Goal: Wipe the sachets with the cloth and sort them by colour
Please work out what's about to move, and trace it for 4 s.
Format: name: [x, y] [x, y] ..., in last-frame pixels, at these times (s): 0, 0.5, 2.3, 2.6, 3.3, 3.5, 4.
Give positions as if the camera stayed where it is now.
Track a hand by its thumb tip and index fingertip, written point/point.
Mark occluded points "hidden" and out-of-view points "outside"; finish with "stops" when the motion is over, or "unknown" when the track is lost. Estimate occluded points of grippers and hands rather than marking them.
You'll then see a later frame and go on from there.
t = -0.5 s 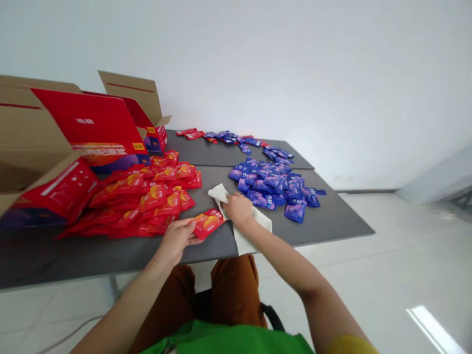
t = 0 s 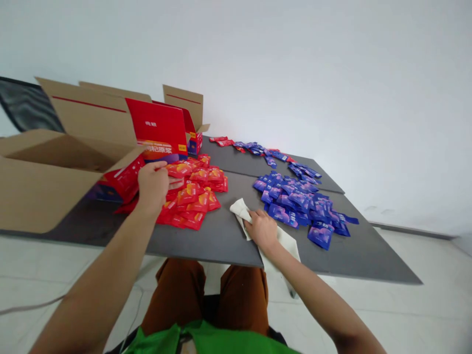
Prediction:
white cloth: [265, 236] [272, 240] [248, 216] [249, 217] [260, 225] [263, 229] [276, 236]
blue sachet: hidden hidden [242, 142] [238, 141] [244, 160] [244, 162] [235, 181]
left hand: [169, 172]/[169, 163] [179, 172]/[178, 173] [248, 150]/[243, 147] [244, 153]/[240, 149] [240, 165]/[239, 159] [239, 164]/[236, 161] [236, 180]/[235, 188]
right hand: [247, 219]/[249, 215] [252, 221]/[253, 218] [243, 218]/[245, 209] [243, 219]/[245, 208] [244, 216]/[249, 209] [245, 215]/[250, 210] [261, 209]/[260, 207]

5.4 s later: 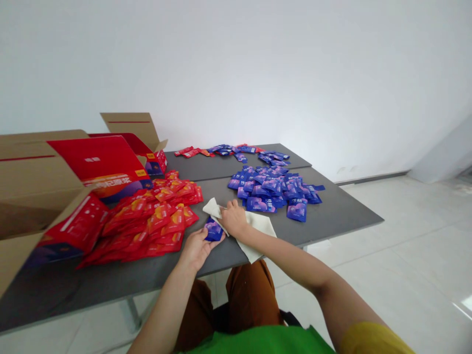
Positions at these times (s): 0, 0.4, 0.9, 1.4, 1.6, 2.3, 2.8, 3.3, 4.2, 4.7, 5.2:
white cloth: [243, 230] [242, 236] [243, 241] [241, 240] [243, 234] [247, 227] [255, 223] [246, 247] [243, 231] [240, 239] [239, 233]
blue sachet: [214, 230] [214, 230] [215, 223] [214, 225] [213, 232] [216, 231] [210, 223] [219, 224] [215, 240] [214, 244] [221, 222]
left hand: [210, 229]/[214, 221] [211, 230]/[212, 221] [213, 229]/[216, 221] [212, 234]/[214, 225] [212, 229]/[215, 224] [214, 230]/[220, 228] [203, 231]/[201, 224] [213, 252]/[210, 243] [210, 244]/[204, 231] [208, 242]/[204, 230] [204, 243]/[200, 232]
right hand: [218, 216]/[223, 213] [216, 226]/[219, 218] [215, 234]/[213, 223] [213, 233]/[212, 222] [215, 223]/[217, 219] [222, 216]/[224, 213] [243, 198]/[246, 207] [215, 242]/[215, 236] [219, 220]/[221, 221] [217, 228]/[220, 228] [214, 235]/[215, 235]

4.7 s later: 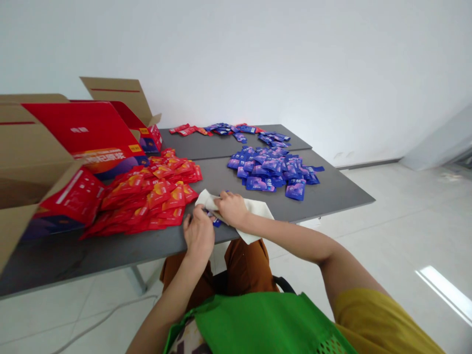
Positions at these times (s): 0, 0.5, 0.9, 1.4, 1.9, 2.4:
white cloth: [240, 214] [239, 209] [247, 204] [250, 201] [244, 219] [263, 211]
blue sachet: [215, 218] [222, 198] [218, 211] [220, 209] [223, 201] [217, 204]
left hand: [209, 216]/[204, 205] [204, 217]/[200, 207] [208, 217]/[204, 207] [206, 214]/[206, 211] [222, 219]/[206, 208] [216, 215]/[210, 215]
right hand: [217, 204]/[219, 205] [214, 211]/[216, 210] [225, 194]/[226, 196] [230, 190]/[230, 190] [223, 220]/[217, 214] [243, 203]/[243, 199]

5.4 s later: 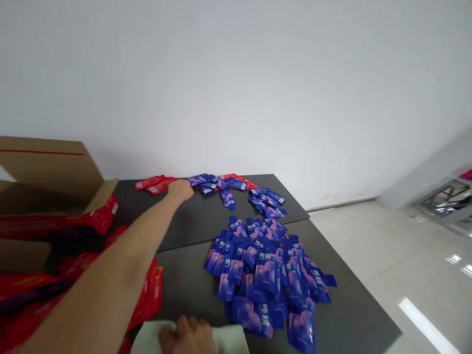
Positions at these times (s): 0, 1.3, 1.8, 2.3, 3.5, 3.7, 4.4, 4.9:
white cloth: [192, 338] [176, 292] stops
bunch of mixed red and blue sachets: [206, 184] [200, 181] [194, 184] [198, 187] [182, 199] [181, 199] stops
small bunch of blue sachets: [267, 202] [267, 202] [267, 202] [267, 202] [256, 201] [245, 198] [218, 193] [211, 188]
left hand: [186, 187]/[182, 188] [200, 190]/[199, 185] [152, 180]/[129, 176] [166, 176]/[163, 176] [206, 215]/[201, 202] [205, 217]/[201, 204] [194, 209]/[188, 199] [186, 200]/[181, 198]
right hand: [158, 341]/[157, 326] [215, 190]/[216, 184] unknown

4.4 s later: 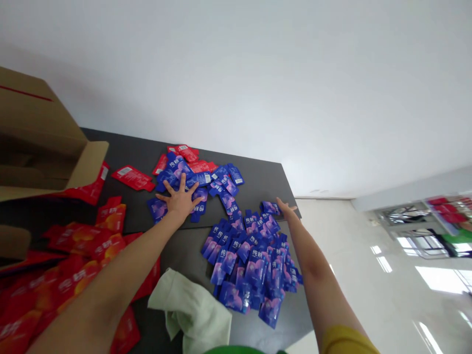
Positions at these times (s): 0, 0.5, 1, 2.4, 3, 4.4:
white cloth: [192, 310] [192, 310] [192, 310] outside outside outside
blue sachet: hidden hidden hidden [181, 264] [190, 333] outside
bunch of mixed red and blue sachets: [188, 180] [188, 178] [184, 179] [197, 228] stops
left hand: [202, 197]/[197, 183] [197, 190]/[191, 183] [158, 199]/[145, 194] [173, 272]/[172, 261] [185, 345]/[175, 324] outside

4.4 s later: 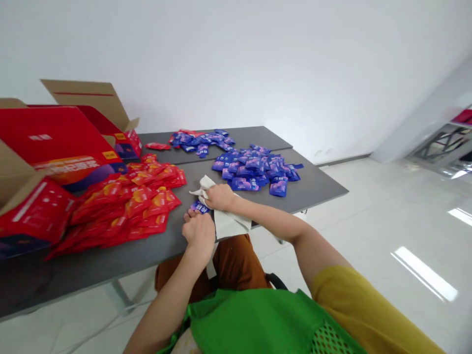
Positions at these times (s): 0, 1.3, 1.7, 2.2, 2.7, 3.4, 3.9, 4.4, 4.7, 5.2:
white cloth: [225, 209] [231, 209] [223, 214] [225, 217] [225, 220] [227, 218] [228, 221] stops
blue sachet: [200, 207] [196, 188] [202, 218] [201, 209] [205, 199] [202, 207] [204, 199] [196, 183] [213, 147] [213, 172]
left hand: [200, 217]/[197, 212] [198, 201]/[194, 205] [195, 210]/[198, 213] [194, 214]/[194, 217] [200, 216]/[197, 221] [195, 212]/[195, 214] [195, 213]/[195, 213] [184, 181]/[185, 188] [211, 151]/[208, 157] [208, 168]/[215, 170]
right hand: [203, 197]/[211, 196] [213, 196]/[216, 193] [201, 212]/[199, 206] [202, 218]/[194, 205] [204, 226]/[191, 206] [206, 216]/[201, 206] [206, 223]/[201, 216] [215, 208]/[217, 201] [216, 201]/[218, 196] [220, 205]/[221, 194]

